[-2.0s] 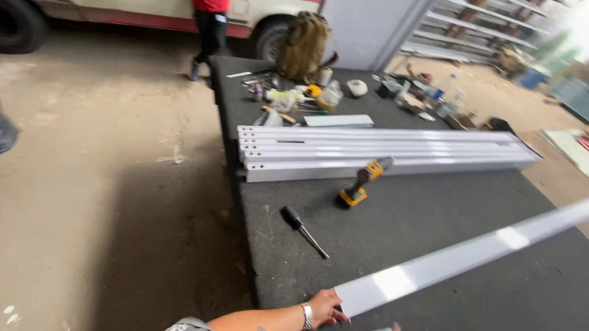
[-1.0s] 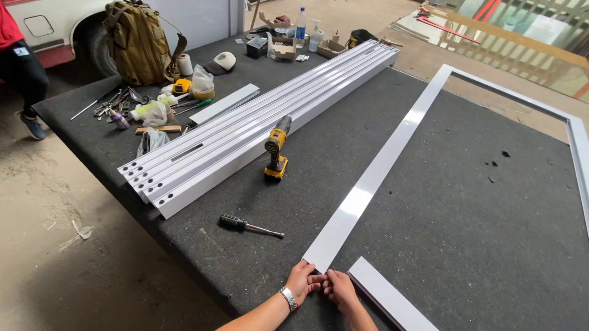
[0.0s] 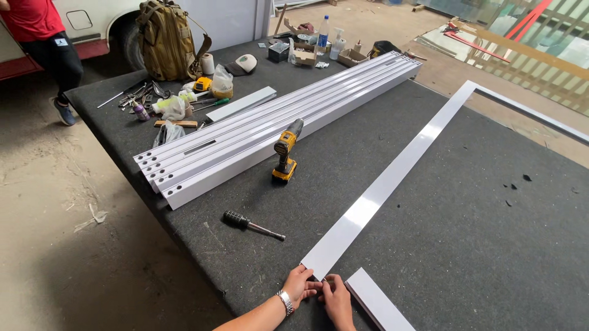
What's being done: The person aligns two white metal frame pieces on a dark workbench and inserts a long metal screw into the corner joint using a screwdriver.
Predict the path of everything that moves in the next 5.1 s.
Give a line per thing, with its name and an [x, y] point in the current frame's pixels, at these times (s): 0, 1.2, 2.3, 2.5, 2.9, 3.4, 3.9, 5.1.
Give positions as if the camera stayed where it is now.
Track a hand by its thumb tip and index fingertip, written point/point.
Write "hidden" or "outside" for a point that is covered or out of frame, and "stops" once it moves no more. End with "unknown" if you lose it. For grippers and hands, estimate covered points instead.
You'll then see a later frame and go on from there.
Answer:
black-handled screwdriver: [251, 225] [251, 225] [251, 225] [251, 225] [255, 219] [273, 236] [278, 232] [287, 239]
U-shaped white metal frame: [410, 156] [407, 154] [406, 158] [407, 157] [403, 158] [378, 172] [373, 174] [371, 176]
left hand: [312, 270]/[317, 266] [312, 269]/[317, 265] [305, 272]/[310, 268] [271, 257]/[274, 240] [254, 221]/[257, 218] [272, 234]/[269, 231] [276, 232]/[274, 229] [284, 240]/[284, 235]

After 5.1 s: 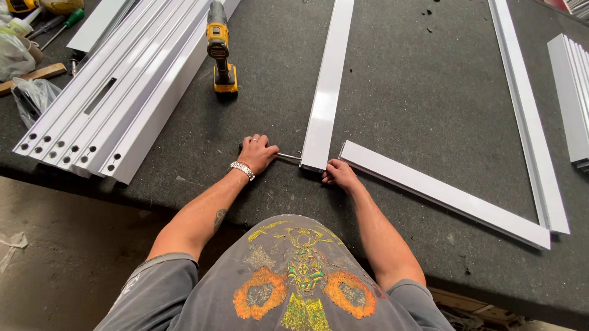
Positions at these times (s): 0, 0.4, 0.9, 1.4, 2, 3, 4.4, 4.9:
black-handled screwdriver: [276, 154] [281, 156] [272, 154] [272, 151] [280, 144] [300, 105] [299, 114] [297, 114]
U-shaped white metal frame: [334, 51] [333, 56] [334, 55] [335, 48] [337, 47] [360, 9] outside outside
left hand: [275, 156]/[273, 151] [282, 156]/[279, 154] [271, 154]/[270, 150] [270, 152]/[269, 149] [280, 147]/[277, 144] [292, 102]/[299, 101] [293, 116]/[295, 112] [294, 117]/[288, 113]
right hand: [325, 165]/[322, 167] [324, 168]/[322, 169] [325, 168]/[323, 168] [325, 168]/[323, 168] [333, 156]/[331, 156] [369, 113]/[367, 113] [356, 127]/[356, 122] [352, 127]/[352, 123]

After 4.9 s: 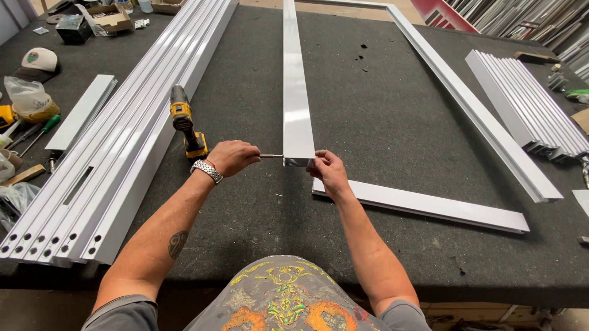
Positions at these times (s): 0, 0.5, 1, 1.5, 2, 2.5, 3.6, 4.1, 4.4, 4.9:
black-handled screwdriver: [260, 156] [252, 159] [256, 157] [257, 157] [220, 158] [229, 159] [223, 153] [227, 150] stops
U-shaped white metal frame: [293, 55] [292, 57] [292, 59] [293, 60] [291, 62] [293, 63] [290, 61] [285, 62] [282, 62] [284, 68]
short white metal frame piece: [421, 204] [421, 204] [421, 204] [421, 204] [421, 204] [421, 204] [447, 191] [456, 175] [463, 173] [451, 193]
left hand: [259, 159]/[254, 157] [254, 166]/[251, 155] [256, 159]/[250, 159] [259, 163]/[253, 158] [263, 163]/[268, 152] [288, 170]/[293, 144] [281, 164]/[288, 138] [289, 161]/[294, 134] [289, 161]/[294, 134] [291, 160]/[290, 136]
right hand: [313, 157]/[313, 154] [310, 159]/[311, 156] [308, 159]/[310, 157] [308, 160]/[310, 158] [309, 160]/[311, 158] [309, 157]/[311, 155] [378, 183]/[372, 148] [373, 173]/[363, 142] [377, 175]/[366, 144] [387, 184]/[367, 162]

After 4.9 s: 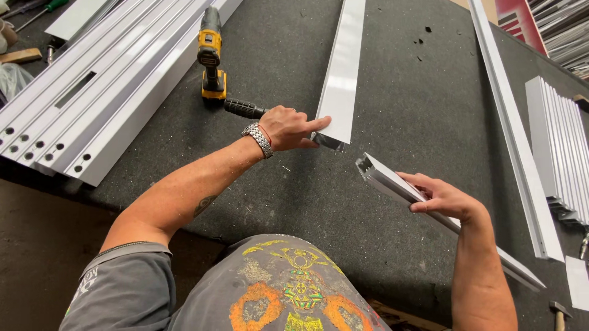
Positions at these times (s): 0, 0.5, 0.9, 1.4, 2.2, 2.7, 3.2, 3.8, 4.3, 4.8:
U-shaped white metal frame: [349, 37] [350, 37] [358, 40] [361, 51] [353, 32] [349, 38] [347, 51] stops
short white metal frame piece: [460, 226] [492, 193] [486, 229] [392, 248] [452, 234] [448, 239] [470, 226] [465, 222] [500, 196] [495, 201]
right hand: [411, 208]/[395, 174] [498, 223]/[489, 218] [508, 276]/[507, 268] [466, 288]/[469, 291] [413, 239]/[433, 197] [420, 247]/[450, 222] [423, 227]/[442, 185] [420, 224]/[435, 182] [490, 221]/[508, 193] unknown

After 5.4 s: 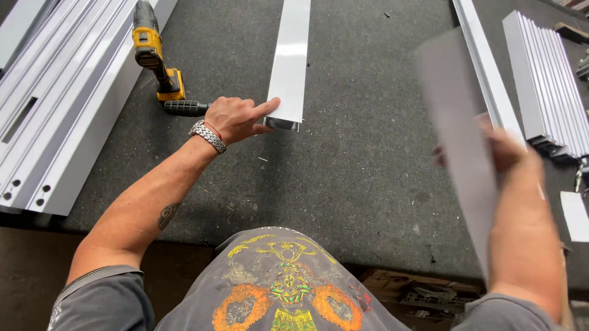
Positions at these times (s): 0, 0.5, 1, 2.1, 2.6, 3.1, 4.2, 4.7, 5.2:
black-handled screwdriver: [195, 109] [189, 109] [188, 105] [189, 107] [192, 109] [191, 108] [192, 113] [209, 136] [208, 141]
U-shaped white metal frame: [295, 18] [287, 26] [284, 40] [280, 12] [278, 18] [276, 18] [276, 24] [279, 45] [279, 48]
short white metal frame piece: [467, 161] [383, 212] [390, 208] [425, 165] [412, 143] [407, 147] [409, 148] [389, 169] [379, 171]
left hand: [267, 131]/[278, 102] [261, 130]/[273, 101] [262, 127]/[273, 98] [261, 129]/[271, 99] [261, 132]/[271, 102] [261, 132]/[270, 103] [258, 139]/[270, 112] [258, 161]/[260, 133] [263, 164]/[263, 142]
right hand: [474, 117]/[446, 138] [330, 193]/[339, 198] [334, 217]/[334, 182] [362, 162]/[364, 126] [345, 151]/[345, 115] [345, 153]/[344, 117] [340, 155]/[341, 121] [328, 173]/[326, 142] [322, 176]/[318, 145]

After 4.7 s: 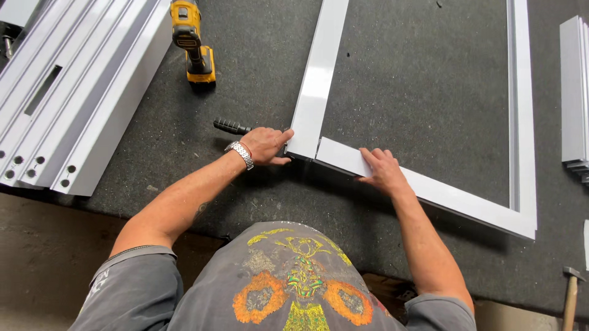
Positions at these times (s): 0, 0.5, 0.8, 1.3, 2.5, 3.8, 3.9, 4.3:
short white metal frame piece: [425, 188] [413, 186] [412, 184] [414, 174] [413, 177] stops
left hand: [287, 160]/[294, 131] [291, 162]/[294, 139] [289, 160]/[299, 129] [294, 160]/[301, 131] [218, 137]/[219, 127] [223, 145]/[223, 129] [221, 143]/[219, 132] [219, 144]/[222, 123]
right hand: [358, 181]/[361, 148] [350, 182]/[350, 149] [347, 181]/[349, 148] [344, 176]/[346, 145] [334, 173]/[342, 143] [331, 171]/[341, 142] stops

